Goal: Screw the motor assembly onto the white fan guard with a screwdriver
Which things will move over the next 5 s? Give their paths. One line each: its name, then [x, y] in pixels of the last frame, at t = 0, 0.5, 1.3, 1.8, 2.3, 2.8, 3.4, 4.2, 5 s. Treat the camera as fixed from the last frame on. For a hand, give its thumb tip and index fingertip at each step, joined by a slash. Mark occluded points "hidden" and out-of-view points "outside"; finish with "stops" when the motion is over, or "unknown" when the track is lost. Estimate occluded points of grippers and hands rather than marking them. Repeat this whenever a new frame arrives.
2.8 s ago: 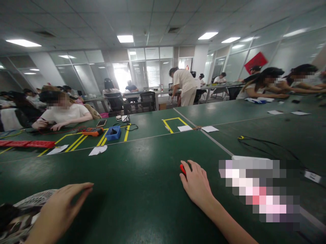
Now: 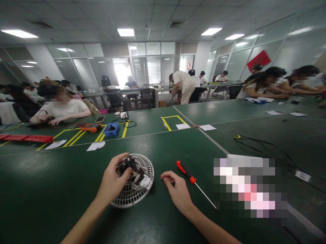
white fan guard with motor assembly: [132, 180] [136, 180] [138, 181] [138, 180] [139, 181] [146, 178] [145, 177] stops
left hand: [130, 166]/[127, 155] [136, 166]/[136, 157] [138, 163]/[138, 160] [137, 164]/[133, 154] [133, 185]/[120, 168] [142, 180]/[130, 167] [140, 189]/[130, 170] [145, 200]/[153, 199] [145, 199]/[151, 197]
right hand: [165, 177]/[160, 179] [166, 174]/[163, 174] [165, 176]/[161, 177] [165, 177]/[161, 178] [169, 172]/[166, 172] [176, 167]/[170, 170] [171, 173]/[169, 172] [158, 195]/[156, 202] [156, 201]/[148, 202]

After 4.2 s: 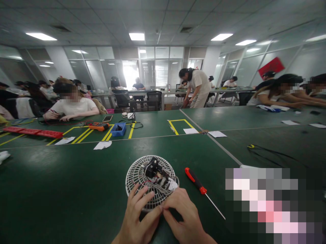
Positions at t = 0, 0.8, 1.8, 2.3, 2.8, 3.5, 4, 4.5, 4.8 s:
red and black screwdriver: [203, 190] [203, 190] [195, 178] [185, 194] [183, 186] [181, 182] stops
left hand: [151, 208]/[160, 207] [151, 207]/[158, 205] [147, 206]/[151, 210] [146, 204]/[151, 207] [147, 202]/[150, 206] [143, 198]/[146, 199] [143, 196]/[143, 193] [142, 197]/[141, 186] [142, 197]/[140, 185]
right hand: [166, 205]/[164, 212] [163, 210]/[156, 212] [190, 178]/[191, 167] [184, 176]/[186, 164] [190, 172]/[191, 169] [190, 172]/[193, 169] [189, 172]/[193, 170] [190, 172]/[193, 169] [194, 174]/[195, 167]

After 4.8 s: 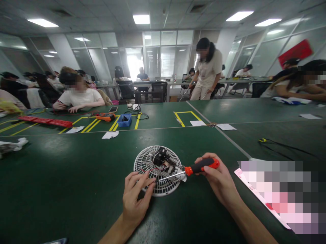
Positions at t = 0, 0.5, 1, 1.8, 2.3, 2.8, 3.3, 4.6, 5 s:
red and black screwdriver: [189, 171] [189, 172] [185, 172] [192, 179] [194, 183] [198, 181] [196, 180] [206, 176] [204, 176]
small dark screw: [156, 180] [157, 180] [148, 173] [157, 168] [160, 172] [166, 169] [163, 169] hidden hidden
left hand: [151, 183]/[149, 172] [150, 181]/[154, 178] [146, 175]/[146, 172] [155, 169]/[156, 168] [158, 171]/[158, 172] [164, 167]/[165, 168] [161, 168]/[162, 170] [155, 167]/[148, 155] [152, 169]/[147, 158]
right hand: [203, 164]/[204, 158] [205, 165]/[206, 157] [199, 174]/[200, 166] [196, 181]/[195, 182] [195, 190]/[194, 183] [198, 184]/[197, 183] [197, 186]/[196, 181] [207, 179]/[205, 180] [206, 180]/[204, 181]

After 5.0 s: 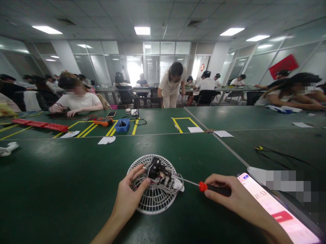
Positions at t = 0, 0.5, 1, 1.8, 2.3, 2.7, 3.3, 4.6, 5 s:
white fan guard with motor assembly: [152, 183] [149, 184] [148, 185] stops
red and black screwdriver: [202, 186] [196, 187] [195, 182] [195, 181] stops
left hand: [148, 178]/[143, 165] [142, 178]/[138, 167] [140, 178]/[137, 168] [140, 178]/[137, 168] [139, 179]/[136, 169] [143, 183]/[137, 170] stops
right hand: [204, 190]/[202, 191] [202, 196]/[206, 189] [200, 182]/[197, 182] [202, 178]/[202, 173] [203, 169]/[199, 174] [204, 180]/[205, 170] [204, 170]/[201, 168] [203, 178]/[207, 177] [203, 171]/[200, 169]

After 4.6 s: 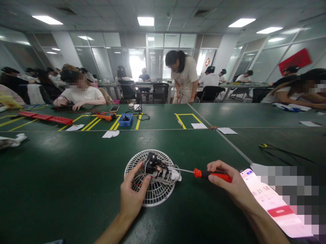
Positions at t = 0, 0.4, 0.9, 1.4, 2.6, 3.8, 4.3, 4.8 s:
right hand: [208, 172]/[211, 172] [207, 166]/[204, 164] [206, 178]/[208, 166] [205, 169]/[205, 164] [209, 171]/[207, 162] [208, 166]/[203, 162] [211, 179]/[209, 160] [208, 169]/[205, 160]

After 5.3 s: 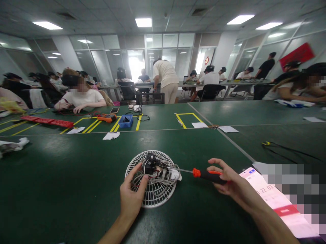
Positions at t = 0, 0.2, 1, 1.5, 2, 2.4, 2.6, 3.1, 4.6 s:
right hand: [216, 173]/[210, 162] [216, 172]/[212, 161] [217, 171]/[211, 157] [211, 161]/[207, 160] [216, 177]/[210, 161] [213, 168]/[213, 158] [210, 161]/[212, 160] [212, 169]/[210, 160] [209, 162]/[209, 160]

